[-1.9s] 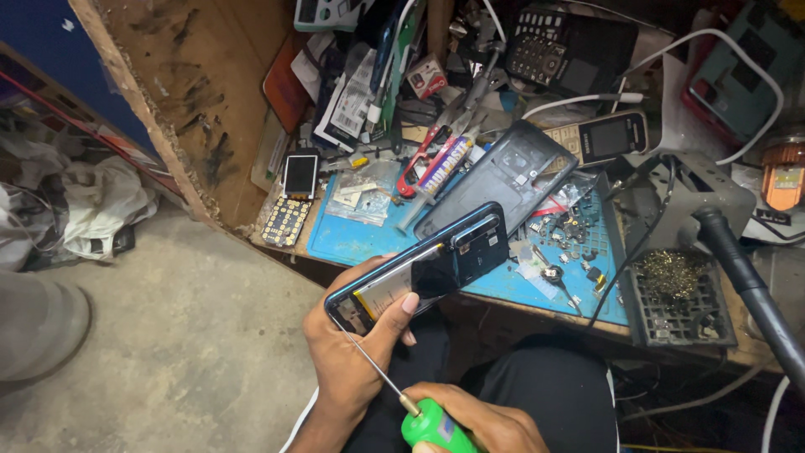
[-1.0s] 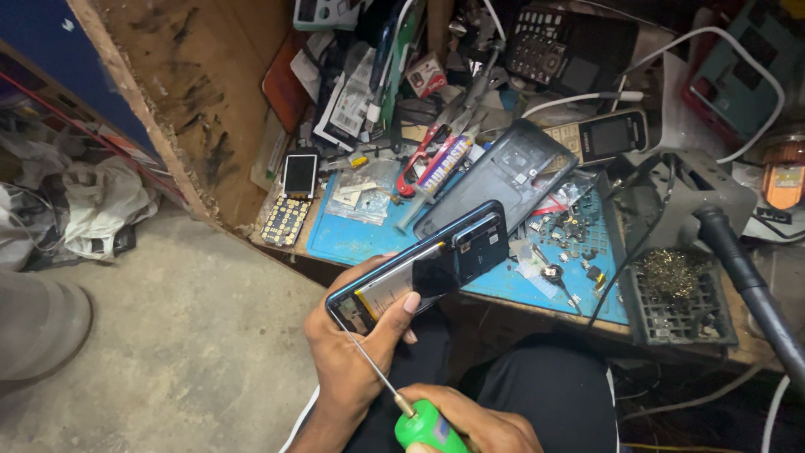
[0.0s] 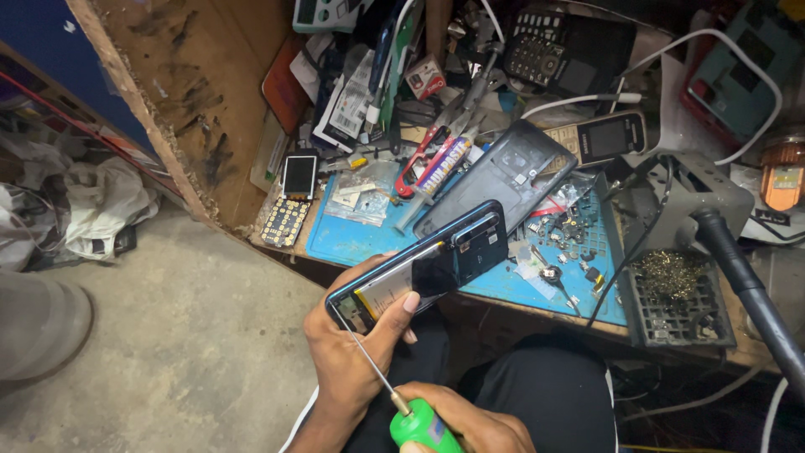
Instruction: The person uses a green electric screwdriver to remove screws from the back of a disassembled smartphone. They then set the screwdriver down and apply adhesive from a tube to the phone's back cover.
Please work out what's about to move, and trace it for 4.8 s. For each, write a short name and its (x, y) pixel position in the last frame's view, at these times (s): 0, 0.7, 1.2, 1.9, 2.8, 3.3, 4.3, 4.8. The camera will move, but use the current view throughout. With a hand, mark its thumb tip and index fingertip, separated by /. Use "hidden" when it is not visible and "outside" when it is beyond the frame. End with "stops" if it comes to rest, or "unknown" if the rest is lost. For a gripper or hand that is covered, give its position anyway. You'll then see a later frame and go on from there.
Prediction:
green electric screwdriver: (429, 435) (433, 440) (426, 438) (422, 436) (451, 428) (423, 436) (434, 434) (488, 414)
right hand: (409, 444)/(410, 392) (430, 440)/(411, 399) (424, 435)/(406, 403) (429, 431)/(406, 402) (436, 425)/(429, 379) (438, 433)/(414, 404) (431, 436)/(420, 393) (477, 400)/(473, 359)

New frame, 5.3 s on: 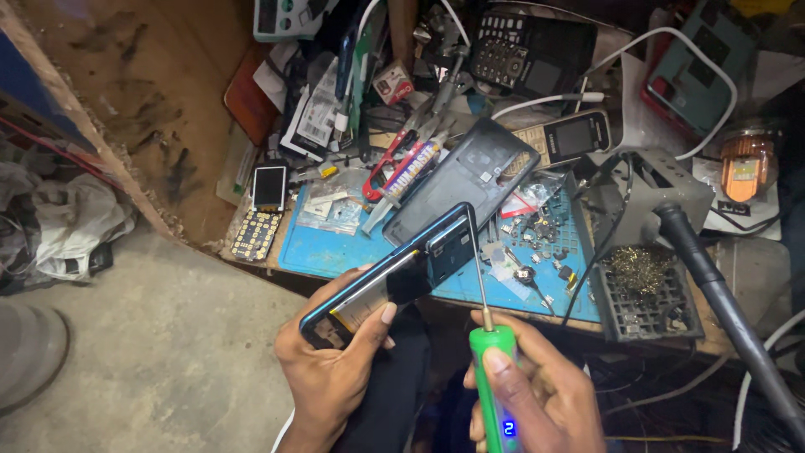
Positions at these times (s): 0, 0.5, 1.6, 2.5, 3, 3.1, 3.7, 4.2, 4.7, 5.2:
smartphone with exposed battery: (390, 276) (387, 274) (384, 271) (385, 270) (383, 271) (383, 271) (399, 277) (405, 285) (413, 305) (407, 298)
green electric screwdriver: (501, 400) (503, 400) (510, 417) (512, 415) (499, 397) (504, 398) (454, 410) (441, 423) (442, 437) (448, 445)
left hand: (390, 308)/(367, 270) (388, 304)/(364, 267) (384, 303)/(360, 266) (382, 299)/(362, 265) (383, 299)/(362, 264) (379, 297)/(345, 253) (347, 296)/(374, 298) (353, 300)/(376, 316) (339, 316)/(360, 340) (313, 319)/(340, 346)
right hand: (492, 361)/(484, 322) (496, 357)/(486, 325) (499, 367)/(493, 348) (495, 363)/(490, 342) (491, 358)/(477, 315) (497, 361)/(480, 315) (441, 414)/(426, 363) (434, 422)/(408, 392) (462, 432)/(408, 433) (482, 439)/outside

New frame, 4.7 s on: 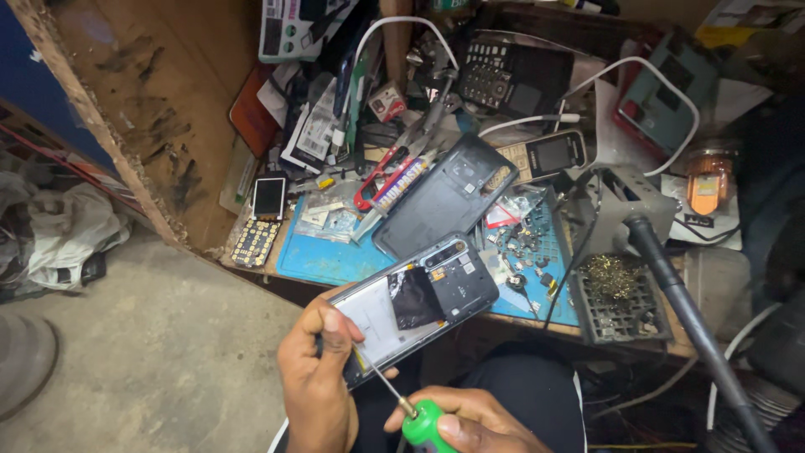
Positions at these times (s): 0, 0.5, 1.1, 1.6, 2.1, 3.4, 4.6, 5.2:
smartphone with exposed battery: (402, 307) (397, 300) (377, 288) (463, 345) (460, 344) (432, 384) (422, 306) (432, 303)
green electric screwdriver: (430, 433) (435, 439) (482, 426) (510, 410) (507, 410) (472, 429) (507, 416) (489, 419)
left hand: (332, 317)/(352, 341) (309, 318)/(334, 345) (272, 305)/(301, 335) (343, 302)/(360, 334) (371, 304)/(318, 246) (427, 334)/(422, 335) (391, 309)/(404, 302) (395, 308)/(409, 303)
right hand: (448, 426)/(397, 432) (467, 429)/(401, 452) (525, 436)/(447, 400) (543, 392)/(487, 327) (543, 390)/(486, 330) (486, 434)/(437, 385) (537, 403)/(486, 342) (502, 403)/(461, 350)

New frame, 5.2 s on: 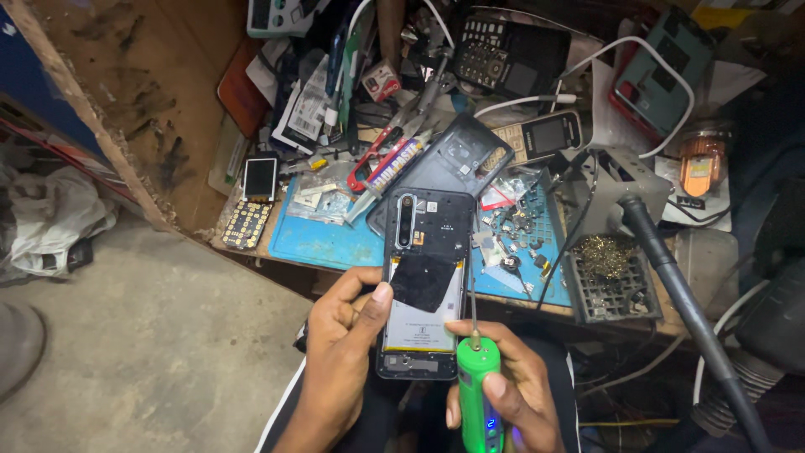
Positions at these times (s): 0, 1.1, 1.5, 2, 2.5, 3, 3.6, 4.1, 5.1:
smartphone with exposed battery: (425, 284) (426, 294) (438, 311) (417, 322) (372, 305) (363, 326) (370, 315) (373, 311) (386, 307)
green electric screwdriver: (481, 398) (483, 401) (479, 406) (475, 401) (478, 370) (361, 252) (255, 69) (263, 69) (288, 94)
left hand: (387, 289)/(401, 284) (383, 294)/(406, 287) (379, 301)/(413, 298) (401, 333)/(417, 308) (364, 309)/(375, 282) (361, 306)/(373, 280) (365, 308)/(376, 287) (366, 306)/(377, 285) (342, 317)/(383, 286)
right hand: (494, 381)/(453, 331) (486, 388)/(457, 322) (474, 412)/(449, 332) (474, 404)/(442, 338) (486, 359)/(493, 280) (346, 281)/(346, 209) (257, 118)/(195, 11) (273, 116)/(216, 30) (405, 335)/(397, 301)

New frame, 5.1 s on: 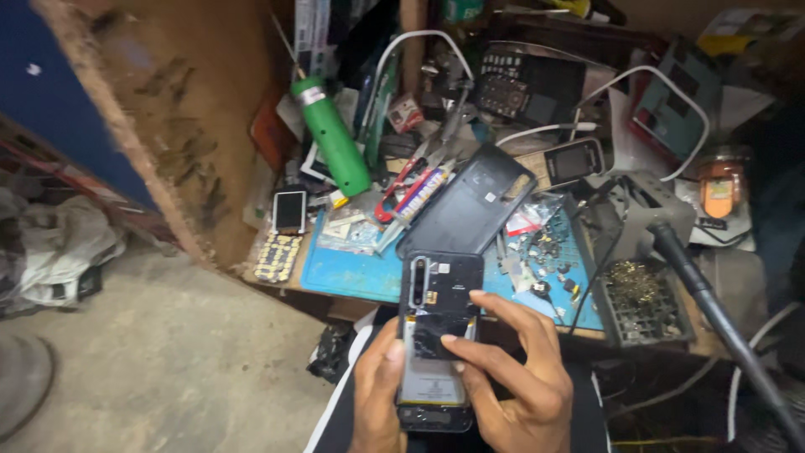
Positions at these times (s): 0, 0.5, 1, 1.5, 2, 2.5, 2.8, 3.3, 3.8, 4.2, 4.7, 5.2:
smartphone with exposed battery: (439, 340) (384, 336) (393, 339) (420, 352) (402, 302) (441, 185) (450, 175) (440, 203) stops
dark phone back cover: (473, 210) (473, 210) (464, 205) (521, 246) (519, 330) (502, 339) (484, 344) (482, 346) (489, 343) (468, 330) (472, 328) (481, 320)
left hand: (395, 350)/(429, 317) (379, 353)/(362, 308) (371, 351)/(371, 308) (407, 362)/(383, 315) (380, 325)/(355, 266) (418, 203)/(418, 146) (434, 211)/(424, 159) (447, 238)/(431, 212) (450, 343)/(426, 284) (444, 343)/(448, 304) (438, 336)/(447, 306) (389, 318)/(405, 306)
right hand: (458, 367)/(454, 335) (510, 295)/(513, 261) (468, 240)/(497, 213) (553, 301)/(570, 272) (553, 379)/(561, 366) (538, 380)/(546, 372) (527, 383)/(531, 375) (524, 384)/(528, 377) (529, 379)/(535, 367) (495, 386)/(497, 356) (484, 386)/(499, 353) (499, 376)/(505, 354)

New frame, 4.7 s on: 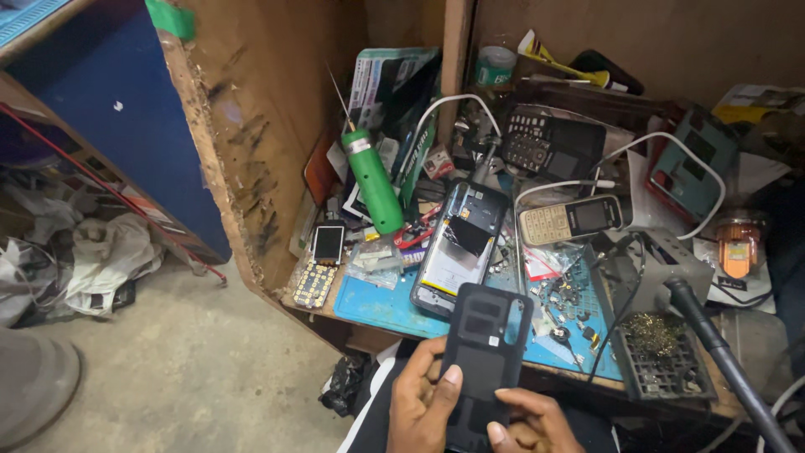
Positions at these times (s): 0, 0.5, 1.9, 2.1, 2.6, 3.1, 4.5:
teal and white printed package: (390, 91) (390, 91) (390, 91) (395, 93) (423, 115) (421, 100) (443, 67)
yellow adhesive tube: (561, 63) (561, 63) (561, 63) (561, 63) (561, 63) (561, 63) (623, 38)
left hand: (456, 369)/(465, 341) (410, 349)/(425, 338) (379, 128)/(341, 64) (388, 131)/(350, 69) (416, 166)/(409, 118) (431, 171)/(420, 112) (589, 40)/(605, 15)
right hand: (494, 425)/(510, 393) (509, 416)/(515, 395) (511, 408)/(517, 389) stops

